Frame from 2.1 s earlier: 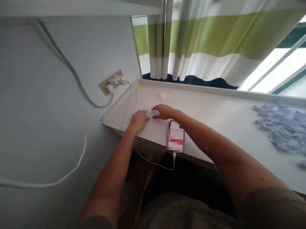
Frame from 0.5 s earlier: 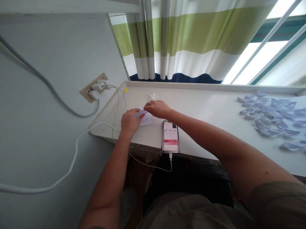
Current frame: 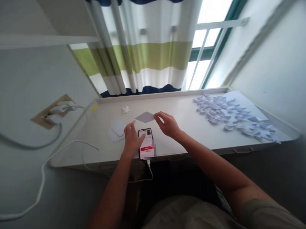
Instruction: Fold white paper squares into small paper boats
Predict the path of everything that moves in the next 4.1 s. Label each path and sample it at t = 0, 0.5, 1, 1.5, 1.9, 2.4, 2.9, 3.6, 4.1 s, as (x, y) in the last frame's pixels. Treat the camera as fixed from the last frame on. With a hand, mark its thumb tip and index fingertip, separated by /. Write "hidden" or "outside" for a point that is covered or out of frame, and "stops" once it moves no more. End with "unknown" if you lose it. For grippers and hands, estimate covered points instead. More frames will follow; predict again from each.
white paper square: (145, 117) (216, 152) (227, 149) (217, 167) (216, 170) (216, 171) (215, 174) (215, 169) (221, 177)
left hand: (143, 133)/(135, 121) (211, 147)/(198, 136) (228, 155)/(209, 151) (206, 162)/(207, 160) (220, 174)/(207, 155) (218, 177)/(206, 151) (222, 172)/(208, 162) (222, 169)/(207, 166) (223, 172)/(209, 168)
right hand: (155, 116)/(153, 119) (231, 146)/(230, 152) (239, 156)/(230, 151) (233, 158)/(219, 156) (225, 171)/(213, 159) (226, 174)/(214, 158) (221, 177)/(210, 164) (234, 155)/(220, 159) (227, 179)/(222, 176)

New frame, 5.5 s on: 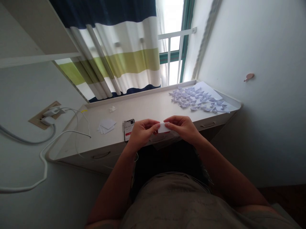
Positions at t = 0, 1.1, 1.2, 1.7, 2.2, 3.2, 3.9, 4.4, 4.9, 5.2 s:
white paper square: (163, 128) (164, 130) (166, 131) (166, 130) (163, 125) (162, 131) (160, 128) (160, 129) (159, 130) (153, 127)
left hand: (164, 126)/(161, 125) (165, 131)/(163, 134) (165, 132)/(163, 135) (164, 130)/(160, 133) (164, 124)/(163, 127) (165, 128)/(164, 129) (167, 131)/(164, 129) (166, 129)/(160, 132) (164, 129)/(162, 131) (158, 126)/(157, 128)
right hand: (163, 125)/(163, 124) (162, 126)/(163, 129) (162, 126)/(164, 129) (163, 125)/(165, 129) (163, 123)/(165, 126) (164, 127)/(162, 130) (162, 127)/(163, 128) (162, 127)/(161, 130) (159, 127)/(161, 129) (153, 122)/(156, 127)

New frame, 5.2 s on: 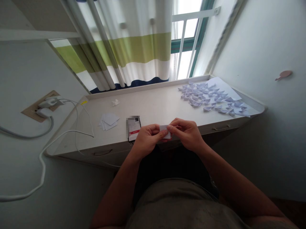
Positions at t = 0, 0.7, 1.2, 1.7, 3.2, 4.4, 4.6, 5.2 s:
white paper square: (165, 132) (158, 115) (159, 113) (158, 111) (160, 109) (168, 106) (166, 107) (166, 110)
left hand: (172, 131)/(168, 132) (165, 115)/(163, 120) (166, 113)/(164, 116) (160, 109)/(158, 110) (161, 106)/(164, 111) (168, 106)/(167, 108) stops
right hand: (166, 126)/(168, 131) (160, 113)/(163, 117) (162, 111)/(160, 114) (162, 113)/(159, 111) (158, 108)/(159, 109) (164, 109)/(166, 113) stops

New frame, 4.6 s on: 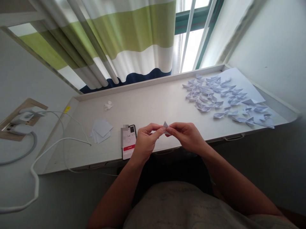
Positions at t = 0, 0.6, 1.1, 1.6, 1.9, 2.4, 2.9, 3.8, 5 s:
left hand: (167, 128)/(167, 130) (166, 126)/(167, 130) (169, 123)/(167, 126) (164, 122)/(160, 122) (163, 121)/(163, 120) (162, 123)/(168, 131) (165, 126)/(168, 132) (167, 129)/(166, 128) (171, 132)/(166, 129)
right hand: (165, 129)/(165, 135) (162, 134)/(165, 136) (165, 127)/(168, 136) (167, 127)/(166, 122) (166, 127)/(164, 126) (171, 127)/(169, 127) (171, 135)/(166, 134) (171, 130)/(171, 130) (170, 132)/(172, 127)

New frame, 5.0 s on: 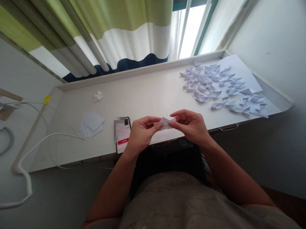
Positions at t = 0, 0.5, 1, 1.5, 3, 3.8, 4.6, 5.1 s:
white paper square: (165, 123) (168, 125) (169, 121) (165, 126) (170, 125) (168, 120) (164, 127) (165, 130)
left hand: (168, 124)/(163, 121) (170, 127)/(163, 119) (167, 117)/(170, 116) (165, 124)/(165, 124) (174, 137)/(174, 124) (161, 122)/(156, 119) (169, 125)/(168, 126) (168, 124)/(165, 131)
right hand: (167, 123)/(169, 118) (168, 124)/(170, 128) (169, 123)/(166, 125) (171, 130)/(163, 122) (169, 124)/(168, 123) (169, 120)/(170, 121) (164, 126)/(165, 126) (162, 129)/(166, 130)

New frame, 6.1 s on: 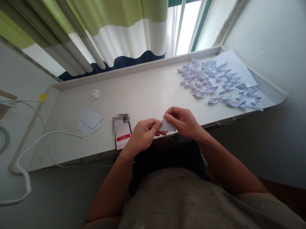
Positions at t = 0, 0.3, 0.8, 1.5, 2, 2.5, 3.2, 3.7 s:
left hand: (167, 122)/(166, 128) (167, 122)/(167, 129) (166, 118)/(164, 123) (164, 120)/(162, 122) (165, 118)/(164, 124) (168, 122)/(165, 126) (166, 122)/(164, 125) (164, 119)/(163, 122)
right hand: (163, 115)/(165, 121) (162, 118)/(163, 123) (164, 114)/(162, 123) (162, 125)/(165, 128) (165, 121)/(166, 127) (165, 127)/(168, 131) (168, 129)/(168, 134) (167, 129)/(163, 122)

